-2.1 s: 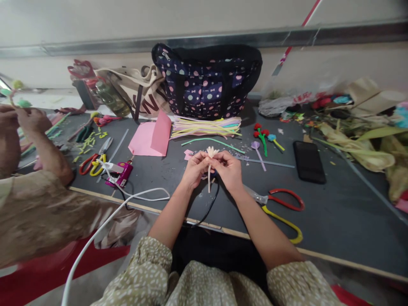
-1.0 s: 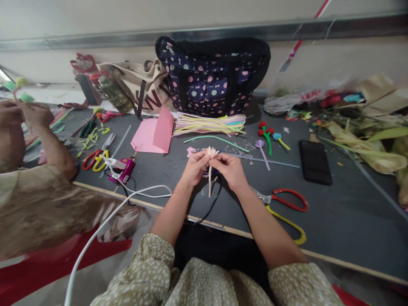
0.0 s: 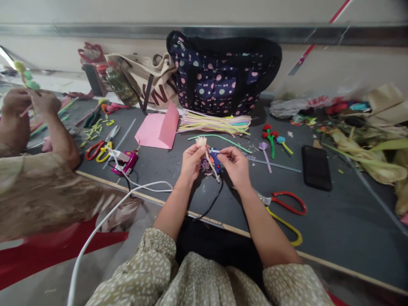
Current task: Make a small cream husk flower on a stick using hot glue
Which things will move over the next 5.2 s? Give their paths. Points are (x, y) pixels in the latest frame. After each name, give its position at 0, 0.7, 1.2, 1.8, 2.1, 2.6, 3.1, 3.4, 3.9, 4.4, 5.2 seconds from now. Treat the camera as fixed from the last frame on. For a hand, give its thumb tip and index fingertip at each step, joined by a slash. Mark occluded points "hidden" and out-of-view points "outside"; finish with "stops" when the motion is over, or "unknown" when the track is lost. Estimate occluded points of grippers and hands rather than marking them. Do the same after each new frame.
cream husk flower on a stick: (206, 154) (204, 156) (211, 156) (209, 160) (207, 168) (206, 171) (199, 171) (192, 169) (192, 169) (191, 164) (197, 158)
blue hot glue gun: (215, 160) (215, 160) (215, 160) (215, 160) (215, 160) (215, 160) (215, 160) (212, 156) (211, 153) (227, 151) (236, 154)
left hand: (207, 147)/(206, 147) (211, 152)/(208, 151) (211, 151)/(216, 152) (212, 161)/(210, 164) (212, 167)/(210, 172) (209, 168)/(210, 171) (202, 167)/(200, 170) (194, 164)/(192, 164) (196, 166)/(192, 165) (194, 159)/(193, 160) (200, 153)/(200, 155)
right hand: (218, 156)/(220, 154) (205, 168)/(202, 165) (209, 165)/(210, 169) (217, 157)/(213, 147) (211, 164)/(208, 156) (209, 171)/(205, 157) (229, 154)/(228, 149) (216, 164)/(220, 164) (215, 161)/(220, 160) (223, 160)/(225, 157) (224, 162)/(224, 161)

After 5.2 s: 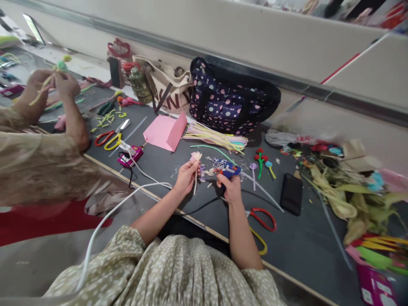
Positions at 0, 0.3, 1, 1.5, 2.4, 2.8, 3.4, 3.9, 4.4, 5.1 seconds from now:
blue hot glue gun: (228, 171) (227, 173) (219, 175) stops
right hand: (218, 174)/(218, 173) (217, 175)/(217, 174) (211, 177)/(214, 177) (211, 176)/(214, 178) (210, 177)/(214, 180) (211, 176)/(214, 180) (211, 177)/(215, 181) (210, 177)/(215, 182) (210, 177)/(214, 181) (210, 176)/(213, 178)

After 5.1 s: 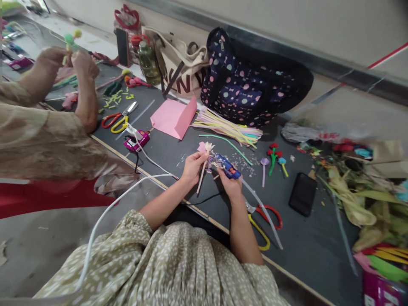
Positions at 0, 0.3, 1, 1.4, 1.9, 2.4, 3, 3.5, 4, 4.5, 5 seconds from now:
cream husk flower on a stick: (206, 160) (200, 158) (203, 147) (201, 146) (199, 148) (207, 146) (206, 150) (206, 153) (212, 153) (215, 157) (224, 161)
blue hot glue gun: (228, 167) (235, 163) (241, 165) (243, 166) (247, 169) (247, 172) (243, 168) (238, 166) stops
small pink paper scrap: (201, 147) (201, 147) (203, 148) (204, 149) (204, 149) (215, 145) (232, 152) stops
small cream husk petal: hidden hidden hidden hidden hidden hidden hidden hidden (218, 163) (225, 163) (232, 161)
left hand: (210, 154)/(209, 156) (202, 151)/(201, 154) (207, 142)/(205, 144) (208, 142)/(205, 143) (204, 144)/(202, 145) (211, 139)/(209, 139) (210, 145)/(206, 147) (211, 149)/(209, 151) (215, 150)/(214, 151) (219, 154)/(217, 156) (224, 163)/(221, 165)
right hand: (218, 168)/(221, 170) (228, 165)/(226, 163) (234, 164)/(232, 164) (234, 164)/(233, 165) (237, 166)/(235, 167) (240, 168)/(239, 168) (237, 166)/(239, 167) (224, 171)/(222, 171) (220, 166)/(219, 167) (230, 164)/(228, 165) (238, 164)/(234, 162)

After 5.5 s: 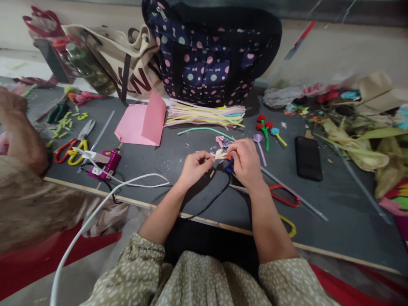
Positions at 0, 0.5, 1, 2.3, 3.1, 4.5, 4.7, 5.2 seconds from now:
cream husk flower on a stick: (217, 156) (216, 157) (216, 158) (211, 148) (211, 161) (197, 155) (187, 150) (192, 151)
left hand: (215, 160)/(214, 163) (214, 162)/(213, 165) (213, 162)/(213, 166) (212, 153)/(212, 154) (211, 171)/(210, 150) (198, 154)/(196, 156) (187, 143)/(188, 145) (193, 144)/(192, 147)
right hand: (234, 151)/(228, 153) (229, 152)/(224, 154) (228, 153)/(223, 155) (229, 153)/(227, 153) (213, 165)/(211, 169) (217, 160)/(215, 157) (229, 150)/(228, 151) (216, 166)/(214, 167)

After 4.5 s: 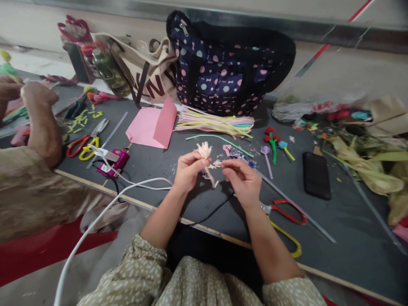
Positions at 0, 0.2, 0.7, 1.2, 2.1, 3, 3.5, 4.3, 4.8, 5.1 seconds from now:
cream husk flower on a stick: (207, 162) (197, 156) (201, 157) (202, 158) (205, 158) (208, 161) stops
blue hot glue gun: (241, 158) (241, 158) (241, 158) (241, 158) (239, 163) (282, 165) (255, 168) (239, 169) stops
left hand: (208, 161)/(205, 162) (197, 149)/(198, 151) (202, 150)/(201, 153) (205, 151)/(204, 153) (208, 152)/(208, 154) (210, 155)/(210, 155) stops
right hand: (225, 168)/(223, 165) (237, 159)/(235, 160) (222, 173)/(220, 175) (216, 168)/(216, 168) (233, 164)/(243, 175) (267, 163)/(265, 157) (238, 169)/(237, 164) (229, 172)/(229, 172) stops

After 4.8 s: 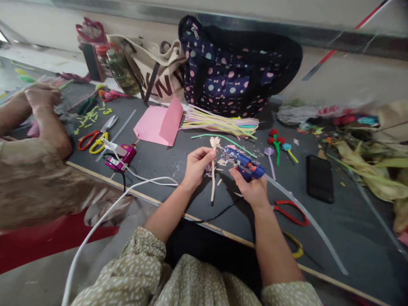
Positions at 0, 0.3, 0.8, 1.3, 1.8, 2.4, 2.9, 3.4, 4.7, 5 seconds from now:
cream husk flower on a stick: (214, 159) (214, 159) (214, 159) (214, 158) (214, 158) (214, 159) (214, 158) (213, 158) (204, 155) (207, 156)
left hand: (216, 152)/(216, 153) (216, 152)/(215, 153) (216, 152)/(216, 153) (216, 153)/(215, 153) (216, 153)/(216, 153) (216, 152)/(216, 152) (216, 152)/(214, 153) (215, 152)/(214, 152) (206, 145)/(206, 147) (208, 147)/(208, 149)
right hand: (232, 170)/(233, 170) (232, 170)/(233, 171) (231, 170)/(233, 171) (230, 171)/(232, 170) (231, 171)/(233, 170) (231, 171)/(232, 170) (229, 171)/(231, 170) (229, 171)/(230, 171) (248, 161)/(246, 168) (248, 165)/(251, 174)

